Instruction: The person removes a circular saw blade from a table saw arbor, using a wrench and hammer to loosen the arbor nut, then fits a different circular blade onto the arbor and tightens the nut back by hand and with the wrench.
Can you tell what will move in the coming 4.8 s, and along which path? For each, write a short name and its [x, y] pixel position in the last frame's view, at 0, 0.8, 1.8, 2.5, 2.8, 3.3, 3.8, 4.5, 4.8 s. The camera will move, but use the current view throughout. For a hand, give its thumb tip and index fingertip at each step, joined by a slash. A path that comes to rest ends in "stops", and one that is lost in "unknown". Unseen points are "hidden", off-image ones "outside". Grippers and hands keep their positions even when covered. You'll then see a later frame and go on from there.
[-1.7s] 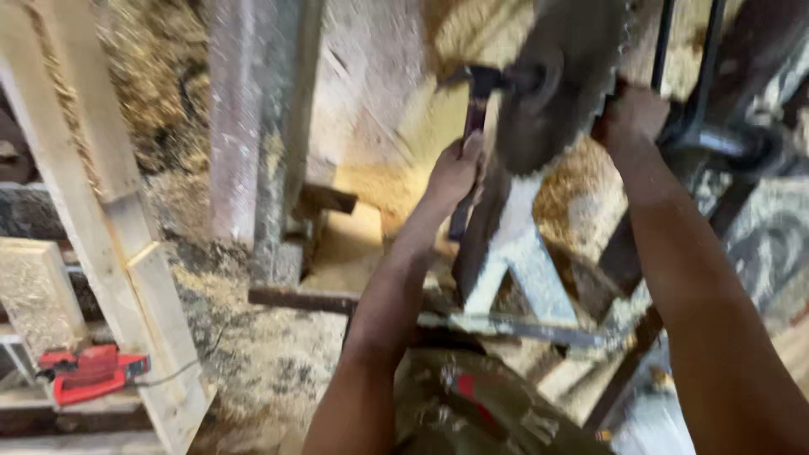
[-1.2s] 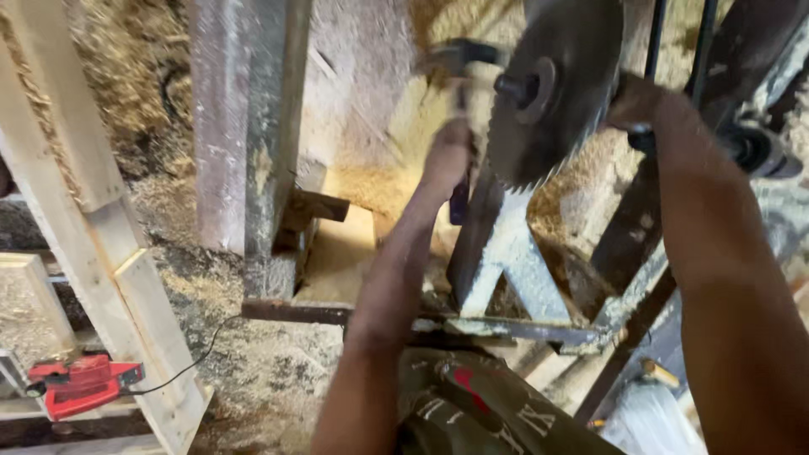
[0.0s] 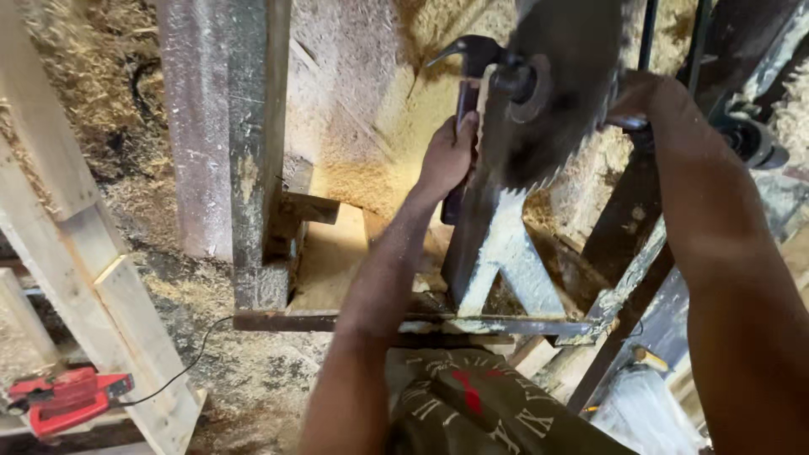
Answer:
claw hammer: [468, 99] [158, 399] [470, 109] [480, 100] [429, 54] [418, 99] [449, 109] [310, 254] [330, 252]
circular saw blade: [554, 86] [531, 59] [523, 84] [518, 85] [519, 84] [516, 88] [518, 84] [514, 82] [502, 76]
steel arbor shaft with pulley: [657, 116] hidden [645, 122] [644, 123] [645, 122] [643, 124] [648, 123] [642, 128] [636, 118]
left hand: [463, 105]/[468, 128] [219, 410]/[232, 334] [467, 162]/[452, 156] [486, 140]/[473, 140] [460, 146]/[448, 123] [468, 160]/[450, 147] [458, 173]/[442, 163] [344, 289]/[322, 280] [357, 289]/[346, 288]
right hand: [571, 130]/[563, 92] [547, 87]/[586, 59] [536, 116]/[565, 86] [539, 109]/[565, 87] [541, 113]/[562, 89] [537, 112]/[569, 93] [527, 119]/[544, 100] [546, 174]/[564, 140] [547, 122]/[552, 87]

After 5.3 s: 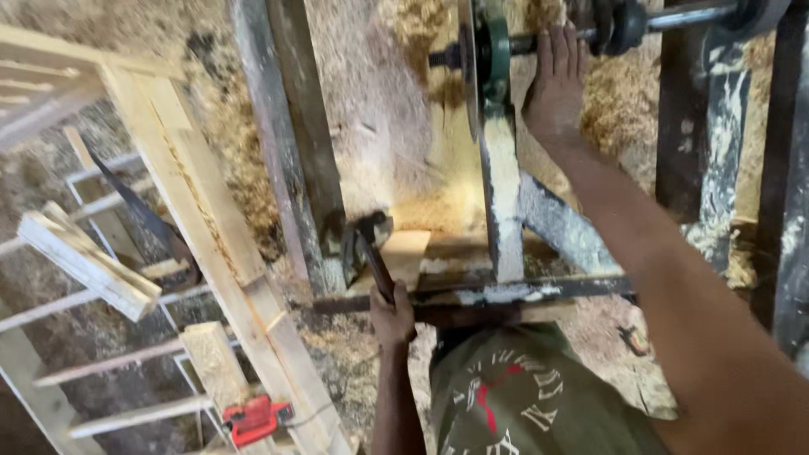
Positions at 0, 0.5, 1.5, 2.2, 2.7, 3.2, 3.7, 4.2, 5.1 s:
claw hammer: [374, 258] [385, 247] [380, 252] [374, 250] [367, 254] [369, 254] [367, 258] [365, 251] [370, 313]
steel arbor shaft with pulley: [619, 28] [629, 21] [631, 21] [625, 20] [613, 32] [610, 38] [607, 43] [597, 36] [597, 36]
left hand: [401, 282]/[395, 289] [409, 275]/[404, 279] [409, 277]/[403, 283] [406, 276]/[404, 285] [402, 278]/[401, 286] [401, 277]/[399, 285] [400, 277]/[400, 287] [399, 270]/[397, 278] [371, 356]/[358, 336]
right hand: [543, 83]/[552, 35] [530, 69]/[533, 54] [522, 74]/[531, 65] [529, 62]/[533, 20] [538, 54]/[542, 25] unknown

